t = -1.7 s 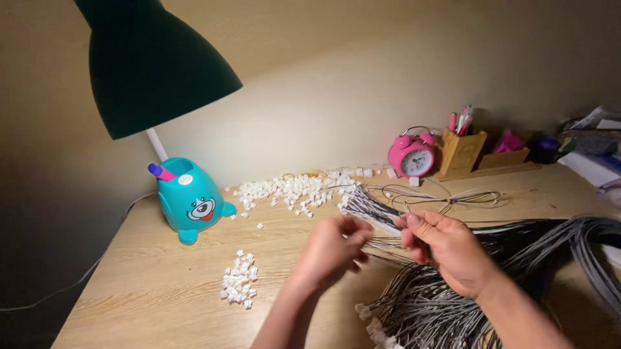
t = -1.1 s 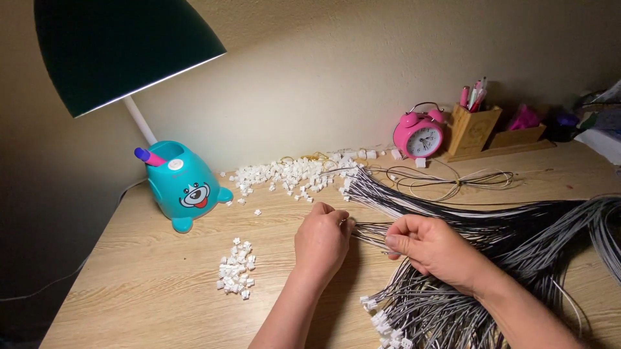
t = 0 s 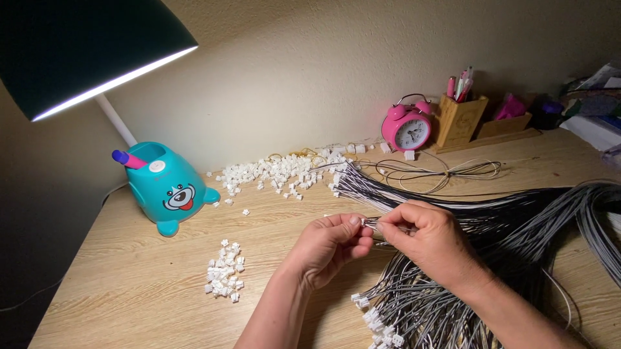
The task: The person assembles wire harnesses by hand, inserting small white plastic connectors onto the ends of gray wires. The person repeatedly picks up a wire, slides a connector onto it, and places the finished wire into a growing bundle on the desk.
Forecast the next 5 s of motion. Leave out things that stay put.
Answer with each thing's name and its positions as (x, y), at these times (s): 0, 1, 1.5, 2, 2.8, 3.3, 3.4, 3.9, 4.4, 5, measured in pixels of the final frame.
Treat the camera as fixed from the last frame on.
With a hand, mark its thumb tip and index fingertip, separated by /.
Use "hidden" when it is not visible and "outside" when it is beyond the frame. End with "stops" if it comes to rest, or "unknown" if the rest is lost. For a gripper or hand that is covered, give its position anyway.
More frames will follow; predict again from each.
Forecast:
wire harness with white connector: (367, 223) (371, 229) (373, 230) (377, 233) (374, 250) (366, 247) (365, 242) (365, 246) (364, 249) (363, 264)
left hand: (360, 219)/(365, 223) (364, 225)/(368, 225) (366, 226)/(369, 225) (370, 230)/(373, 231) (366, 252)/(367, 251) (369, 227)/(371, 232) (368, 225)/(369, 231) (370, 226)/(370, 228) (324, 215)/(323, 212) (338, 241)/(340, 236)
right hand: (381, 226)/(380, 226) (384, 232)/(385, 244) (387, 234)/(392, 245) (385, 236)/(390, 245) (390, 219)/(387, 219) (380, 226)/(376, 221) (378, 227)/(373, 223) (378, 227)/(374, 226) (381, 229)/(380, 228) (375, 239)/(376, 241)

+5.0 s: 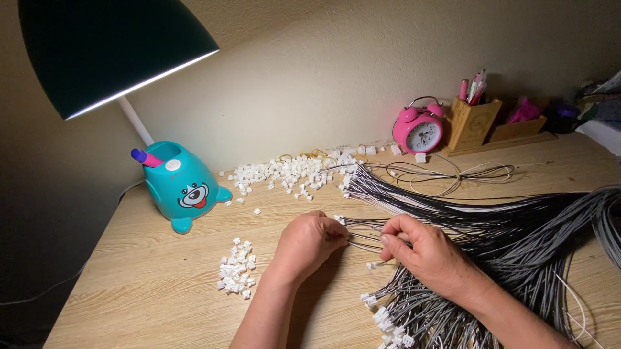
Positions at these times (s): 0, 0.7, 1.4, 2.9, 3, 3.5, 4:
wire harness with white connector: (351, 240) (367, 232) (375, 232) (385, 234) (384, 236) (379, 283) (379, 283)
left hand: (348, 242)/(350, 237) (360, 232)/(360, 226) (366, 232)/(367, 225) (376, 236)/(375, 232) (373, 240)/(373, 238) (335, 232)/(336, 231) (342, 231)/(347, 230)
right hand: (385, 240)/(386, 242) (382, 237)/(385, 238) (388, 231)/(392, 236) (386, 236)/(391, 241) (384, 238)/(386, 240) (374, 251)/(369, 255) (379, 243)/(377, 241)

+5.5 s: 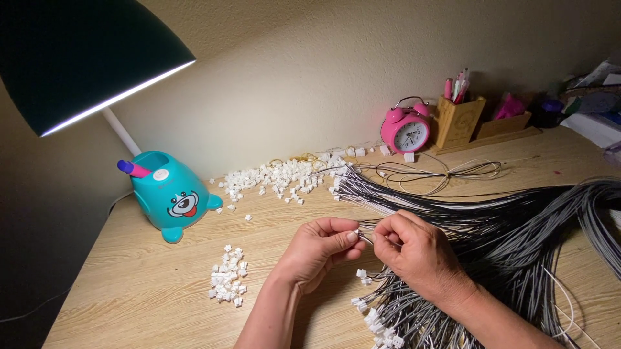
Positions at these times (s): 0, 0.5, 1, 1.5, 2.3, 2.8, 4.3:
wire harness with white connector: (360, 234) (361, 234) (362, 233) (367, 237) (403, 316) stops
left hand: (354, 238)/(354, 228) (354, 236)/(355, 228) (354, 236)/(355, 228) (358, 237)/(359, 230) (329, 229)/(328, 225) (284, 239)/(273, 213) outside
right hand: (380, 236)/(382, 240) (382, 235)/(384, 241) (380, 236)/(384, 242) (380, 239)/(383, 244) (364, 269)/(360, 270) (434, 201)/(423, 196) outside

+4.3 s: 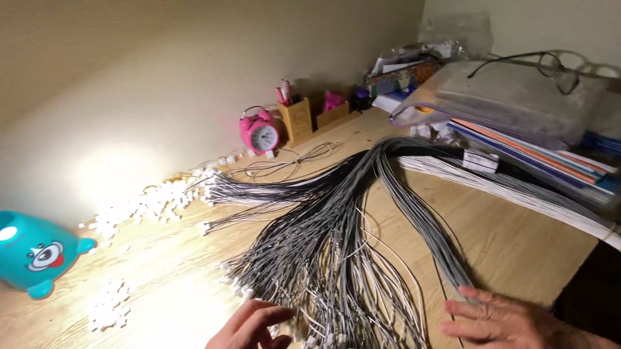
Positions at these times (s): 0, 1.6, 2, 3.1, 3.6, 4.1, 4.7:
bundle of gray wires with metal terminals: (427, 228) (452, 227) (409, 211) (273, 213) (271, 208) (269, 202) (267, 216)
left hand: (291, 336)/(294, 314) outside outside (227, 233)/(221, 230) (217, 221)/(217, 218) (218, 234)/(220, 228) (218, 234)/(220, 228)
right hand: outside/(448, 336) (512, 247)/(504, 244) (408, 184)/(408, 186) (247, 223)/(253, 226) (244, 219)/(246, 221) (242, 214)/(243, 216) (239, 226)/(243, 230)

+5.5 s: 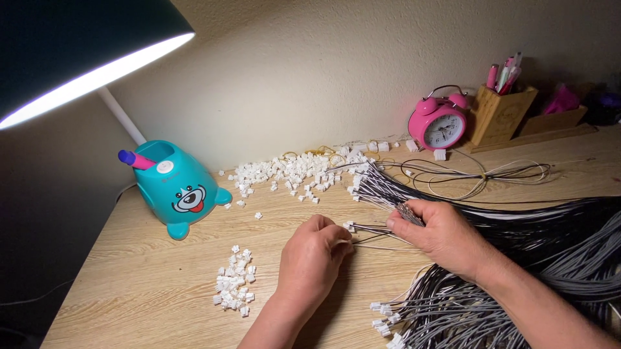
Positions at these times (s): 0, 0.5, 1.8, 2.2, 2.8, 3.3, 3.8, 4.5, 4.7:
bundle of gray wires with metal terminals: (409, 214) (403, 226) (402, 222) (405, 223) (403, 226) (402, 225) (401, 226) (395, 233) (395, 237)
wire harness with white connector: (353, 242) (366, 240) (369, 240) (369, 240) (369, 239) (369, 239) (368, 239) (372, 244) (372, 246)
left hand: (351, 244)/(350, 239) (363, 242)/(363, 239) (366, 244)/(363, 237) (366, 244)/(362, 236) (363, 243)/(361, 234) (363, 243)/(360, 235) (360, 245)/(359, 235) (368, 247)/(367, 239) (369, 248)/(369, 242)
right hand: (388, 222)/(389, 228) (382, 238)/(388, 245) (384, 230)/(397, 245) (387, 234)/(393, 240) (386, 237)/(390, 242) (386, 238)/(390, 242) (384, 237)/(388, 241) (380, 239)/(388, 246) (377, 241)/(384, 251)

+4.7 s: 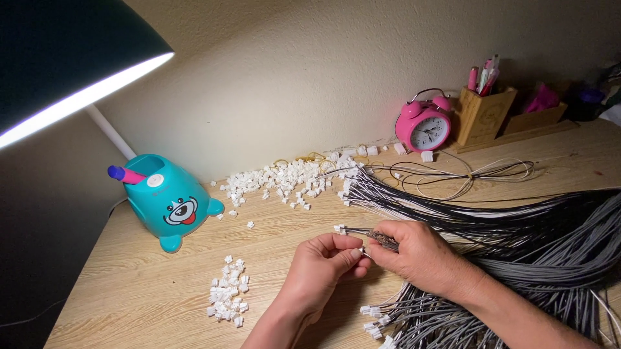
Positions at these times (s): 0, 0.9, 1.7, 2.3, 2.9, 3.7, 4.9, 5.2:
bundle of gray wires with metal terminals: (385, 239) (380, 238) (388, 227) (387, 229) (387, 230) (388, 232) (384, 233) (380, 235)
wire harness with white connector: (363, 250) (362, 291) stops
wire harness with white connector: (341, 229) (341, 229) (349, 231) (343, 230) (362, 235) stops
left hand: (360, 252)/(360, 246) (372, 247)/(371, 255) (347, 236)/(348, 239) (339, 229)/(336, 229) (357, 232)/(356, 235) (353, 236)/(360, 234) stops
right hand: (368, 244)/(375, 254) (373, 255)/(382, 261) (376, 236)/(382, 245) (376, 237)/(385, 246) (373, 236)/(380, 238) (377, 238)/(385, 238) (372, 236)/(370, 233) (371, 239)/(375, 236)

